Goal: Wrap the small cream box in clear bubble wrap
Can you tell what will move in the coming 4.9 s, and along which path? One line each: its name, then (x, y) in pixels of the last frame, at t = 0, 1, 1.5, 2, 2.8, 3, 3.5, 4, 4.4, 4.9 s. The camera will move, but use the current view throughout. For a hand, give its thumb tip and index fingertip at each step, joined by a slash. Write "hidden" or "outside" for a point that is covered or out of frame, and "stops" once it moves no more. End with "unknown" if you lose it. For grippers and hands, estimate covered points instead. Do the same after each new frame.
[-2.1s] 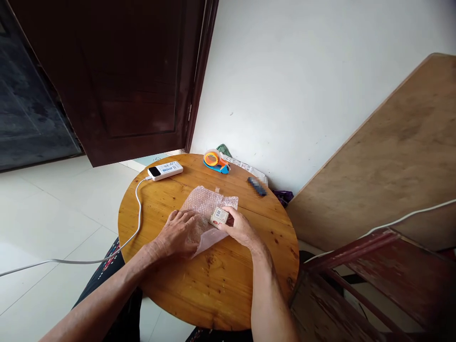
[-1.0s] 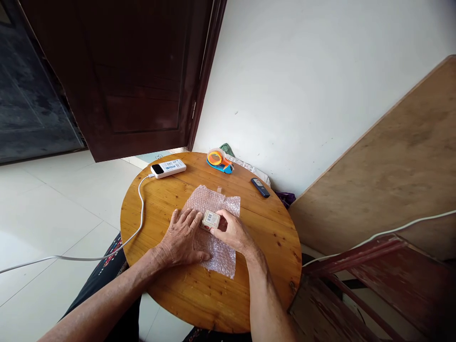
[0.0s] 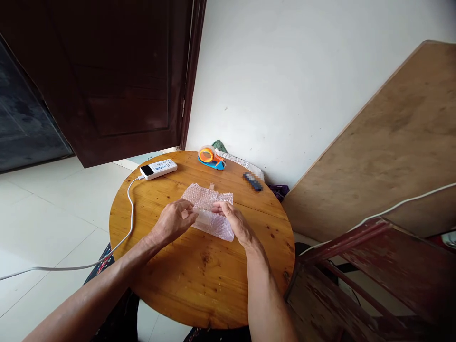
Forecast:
clear bubble wrap sheet: (208, 213) (208, 215) (205, 207) (204, 208) (216, 206) (218, 217) (218, 219) (212, 215) stops
left hand: (194, 214)/(193, 217) (198, 214)/(195, 216) (200, 213)/(195, 214) (178, 213)/(173, 207) (202, 221)/(204, 220) (196, 228)/(201, 230) (201, 224)/(207, 220) (204, 226)/(206, 216) stops
right hand: (223, 203)/(212, 208) (221, 210)/(225, 215) (201, 224)/(198, 222) (192, 227)/(195, 221) (202, 226)/(199, 213) (217, 220)/(211, 211) (234, 211)/(235, 212) (222, 220)/(231, 213) (219, 218)/(228, 209) (219, 219)/(220, 209)

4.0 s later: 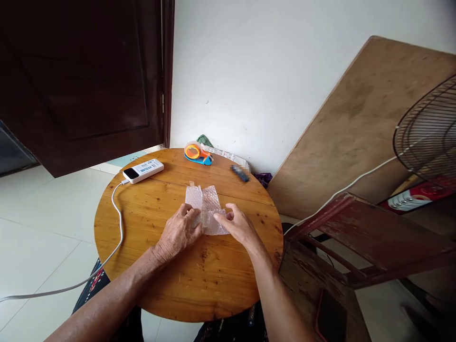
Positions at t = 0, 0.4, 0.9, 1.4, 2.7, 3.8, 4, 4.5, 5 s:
clear bubble wrap sheet: (206, 211) (206, 210) (206, 210) (199, 206) (201, 208) (203, 205) (203, 205) (201, 215) (200, 226)
left hand: (199, 223)/(200, 213) (198, 223)/(201, 213) (199, 223)/(202, 214) (202, 223)/(204, 214) (196, 224)/(204, 212) (197, 225)/(209, 214) (197, 225)/(207, 214) (196, 220)/(194, 201) (203, 224)/(199, 216)
right hand: (216, 215)/(223, 207) (213, 213)/(220, 203) (213, 214)/(213, 204) (206, 213)/(203, 205) (217, 204)/(214, 196) (204, 197)/(207, 198) (203, 197)/(204, 196) (203, 208)/(202, 210) (203, 236)/(199, 222)

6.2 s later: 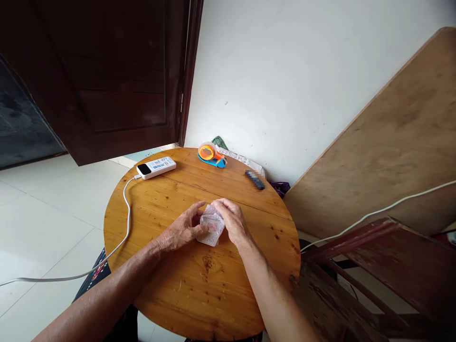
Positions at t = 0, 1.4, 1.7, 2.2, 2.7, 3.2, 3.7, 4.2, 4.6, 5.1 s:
left hand: (211, 227)/(208, 203) (207, 230)/(209, 213) (207, 227)/(208, 213) (207, 225)/(207, 212) (207, 225)/(205, 216) (208, 227)/(205, 224) (202, 226)/(206, 223) stops
right hand: (213, 203)/(213, 210) (213, 204)/(210, 213) (213, 207)/(209, 213) (214, 218)/(205, 217) (214, 224)/(205, 223) (223, 210)/(220, 212) (209, 202)/(209, 207) (212, 209)/(210, 214) (214, 221)/(207, 219) (219, 224)/(213, 222)

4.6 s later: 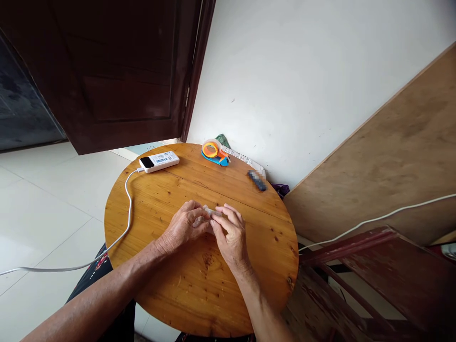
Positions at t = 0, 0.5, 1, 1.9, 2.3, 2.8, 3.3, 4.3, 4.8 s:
clear bubble wrap sheet: (208, 218) (212, 221) (212, 218) (211, 217) (211, 220) (208, 220) (210, 222) (212, 225) (219, 227)
left hand: (207, 222)/(209, 219) (206, 222)/(211, 219) (207, 223)/(211, 220) (207, 222)/(211, 220) (203, 222)/(209, 218) (198, 213)/(200, 207) (201, 220)/(206, 207) (205, 221)/(211, 211) (208, 222)/(205, 217)
right hand: (216, 219)/(209, 216) (222, 222)/(216, 220) (217, 227)/(209, 223) (215, 227)/(210, 221) (227, 222)/(222, 217) (219, 223)/(216, 213) (222, 206)/(217, 209) (222, 207)/(217, 207) (234, 226)/(232, 233)

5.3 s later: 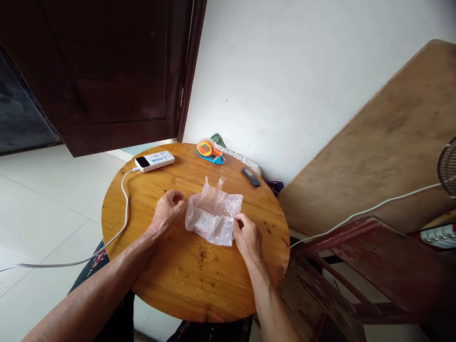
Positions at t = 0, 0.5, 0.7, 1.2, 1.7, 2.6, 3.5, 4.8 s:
clear bubble wrap sheet: (212, 214) (209, 214) (207, 216) (202, 237) (205, 234) (208, 232) (205, 230) (205, 230)
left hand: (182, 202)/(183, 199) (198, 213)/(201, 200) (193, 203)/(197, 196) (195, 235)/(201, 220) (204, 248)/(205, 206) (208, 250)/(206, 206) (210, 250)/(207, 209) (213, 256)/(216, 230)
right hand: (234, 218)/(231, 222) (226, 218)/(222, 211) (220, 229)/(216, 217) (215, 256)/(211, 251) (229, 225)/(231, 218) (226, 214)/(228, 198) (223, 221)/(213, 209) (222, 209)/(223, 200)

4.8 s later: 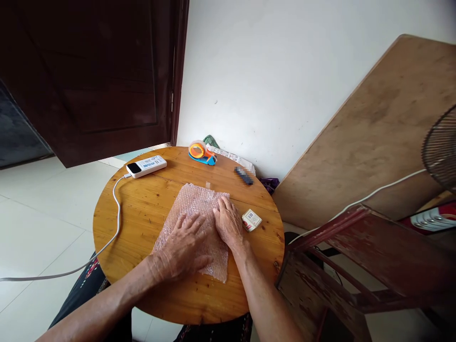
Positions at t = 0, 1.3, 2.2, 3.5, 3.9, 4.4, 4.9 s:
small cream box: (251, 220) (209, 216) (201, 220) (202, 222) (202, 222) (202, 222) hidden
clear bubble wrap sheet: (198, 231) (198, 231) (198, 231) (203, 211) (203, 214) (202, 211) (201, 208)
left hand: (207, 256)/(210, 230) (210, 254)/(213, 230) (191, 250)/(193, 214) (196, 215)/(195, 216) stops
right hand: (216, 208)/(216, 200) (206, 216)/(209, 212) (202, 230)/(200, 215) (211, 216)/(212, 219) (212, 217)/(214, 221) (213, 217)/(207, 213) (203, 229)/(194, 228)

